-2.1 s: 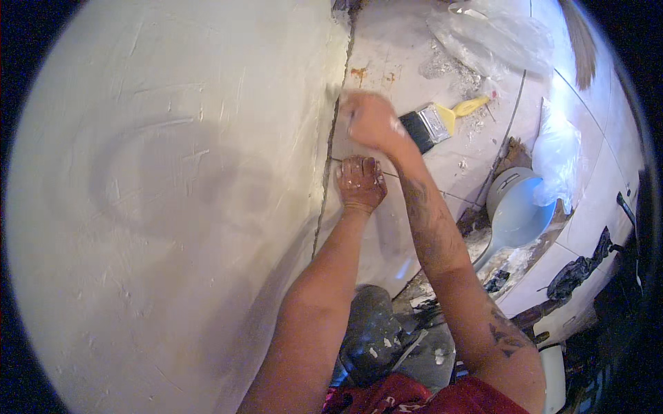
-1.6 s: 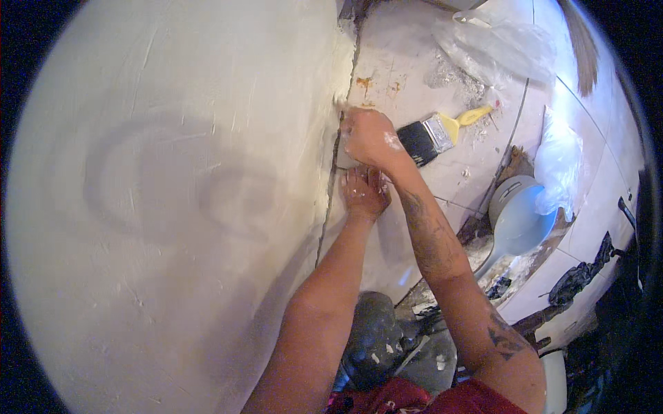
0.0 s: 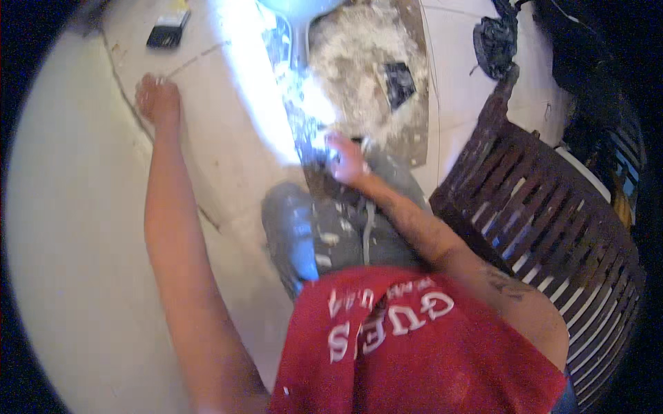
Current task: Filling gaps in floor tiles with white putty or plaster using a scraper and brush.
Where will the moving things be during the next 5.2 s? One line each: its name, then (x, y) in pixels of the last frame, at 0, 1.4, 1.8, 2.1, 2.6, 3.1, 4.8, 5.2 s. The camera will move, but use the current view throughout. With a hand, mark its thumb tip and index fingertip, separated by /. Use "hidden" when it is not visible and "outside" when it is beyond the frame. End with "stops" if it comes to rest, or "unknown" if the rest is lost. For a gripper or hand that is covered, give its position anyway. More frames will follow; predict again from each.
left hand: (163, 79)/(154, 78) (259, 282)/(250, 279) (292, 153)/(280, 147) (307, 67)/(308, 63) unknown
right hand: (338, 158)/(327, 143) (411, 132)/(414, 116) (418, 118)/(429, 103) (454, 107)/(467, 99) (462, 59)/(487, 69) (392, 49)/(419, 54) (417, 17)/(442, 30) outside/(483, 8)

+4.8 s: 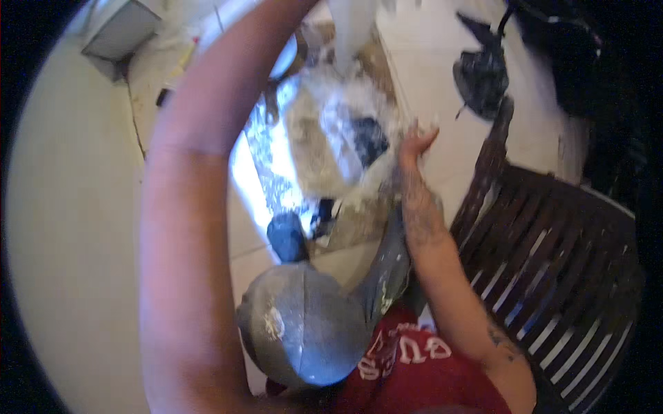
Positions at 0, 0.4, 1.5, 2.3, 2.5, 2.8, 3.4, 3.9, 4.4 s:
clear plastic bag of white powder: (354, 31) (415, 92) (398, 92) (399, 86) (397, 84) (403, 92) (380, 88) (373, 83) (391, 82)
left hand: outside (407, 55)/(404, 42) (385, 92)/(372, 89) (377, 88)/(373, 85) (378, 48)/(383, 53) (384, 66)/(389, 68) (353, 70)/(352, 72) (386, 108)/(391, 98) (389, 131)/(389, 126)
right hand: (416, 115)/(440, 119) (438, 85)/(464, 82) (442, 87)/(440, 83) (433, 84)/(431, 72) (439, 93)/(435, 77) (440, 97)/(437, 89) (426, 103)/(423, 90) (403, 89)/(406, 64) (416, 59)/(412, 37)

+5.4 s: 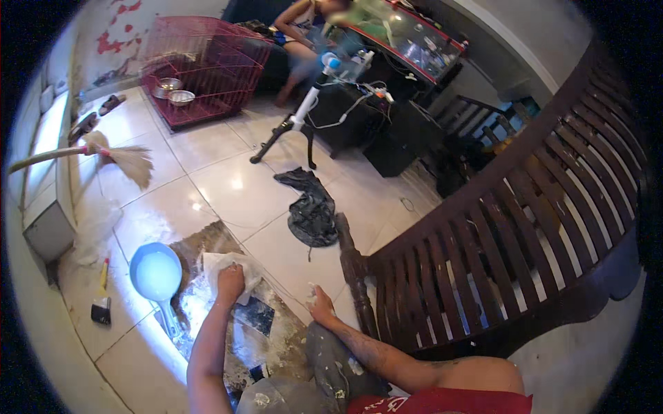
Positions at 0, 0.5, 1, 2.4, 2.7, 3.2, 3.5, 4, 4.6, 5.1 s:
clear plastic bag of white powder: (228, 271) (233, 272) (216, 283) (243, 278) (241, 272) (238, 270) (240, 266) (240, 270) (246, 278) (238, 277)
left hand: (239, 276)/(238, 273) (243, 277)/(238, 278) (210, 271)/(213, 273) (222, 279)/(221, 272) (234, 276)/(235, 273) (238, 276)/(237, 274) (240, 277)/(239, 276) (235, 270)/(232, 268) (229, 271)/(235, 273) (229, 322)/(223, 317)
right hand: (307, 303)/(311, 284) (310, 302)/(313, 286) (295, 305)/(298, 291) (309, 296)/(317, 282) (310, 299)/(318, 284) (316, 298)/(323, 283) (317, 296)/(325, 281) (315, 300)/(320, 285) (314, 300)/(322, 286) (311, 300)/(316, 287)

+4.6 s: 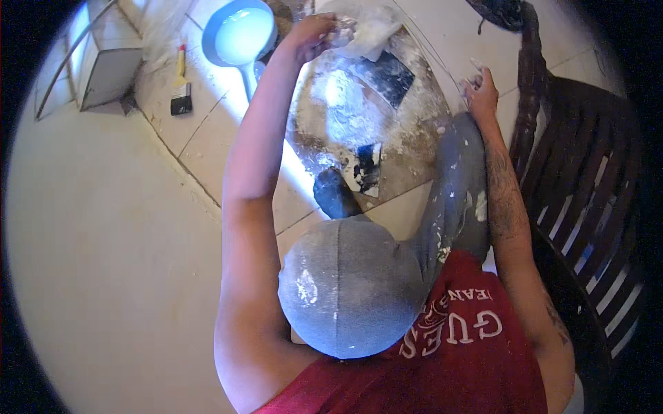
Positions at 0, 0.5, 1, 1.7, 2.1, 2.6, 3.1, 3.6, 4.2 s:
clear plastic bag of white powder: (365, 31) (350, 30) stops
left hand: (340, 22)/(349, 24) (335, 88)/(328, 81) (322, 105)/(324, 87) (343, 111)/(325, 90) (343, 113)/(329, 93) (344, 112)/(330, 92) (344, 109)/(330, 89) (343, 102)/(326, 85) (323, 105)/(308, 89)
right hand: (462, 83)/(477, 70) (458, 81)/(469, 67) (453, 80)/(465, 65) (406, 96)/(406, 67) (398, 92)/(397, 74) (394, 85)/(394, 65) (389, 87)/(387, 69) (393, 85)/(393, 65) (393, 83)/(392, 64)

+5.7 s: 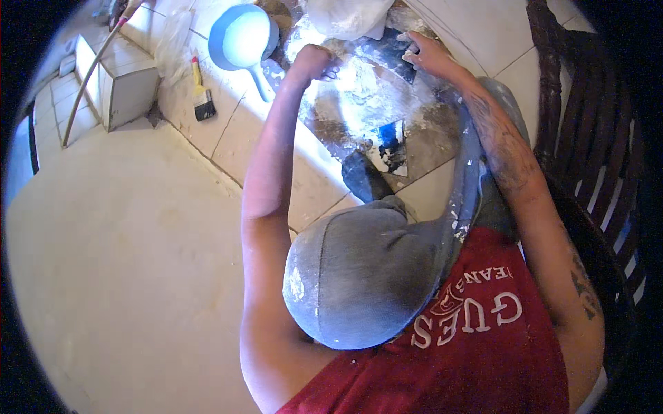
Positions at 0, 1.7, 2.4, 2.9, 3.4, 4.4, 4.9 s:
wide black scraper blade: (388, 54) (390, 53) (376, 63) (342, 65) (320, 61) (359, 89) (325, 68)
left hand: (336, 62)/(337, 66) (332, 67)/(339, 64) (372, 134)/(368, 119) (376, 127)/(369, 118) stops
right hand: (403, 56)/(399, 37) (395, 61)/(403, 24) (381, 67)/(374, 41) (357, 52)/(344, 49) (337, 47)/(320, 44) (383, 68)/(361, 67) (343, 51)/(325, 48)

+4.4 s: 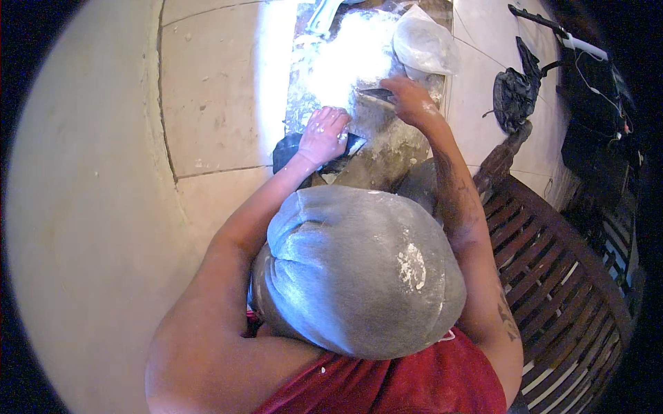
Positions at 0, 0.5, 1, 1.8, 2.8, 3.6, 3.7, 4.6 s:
wide black scraper blade: (377, 95) (375, 57) (368, 71) (380, 66) (359, 62) (376, 72) (386, 70) (379, 82)
right hand: (398, 97)/(384, 81) (387, 60)/(378, 43) (367, 67)/(374, 49) (384, 69)/(383, 54) (368, 67)/(357, 57) (386, 77)/(374, 66) (395, 77)/(384, 65) (390, 87)/(383, 73)

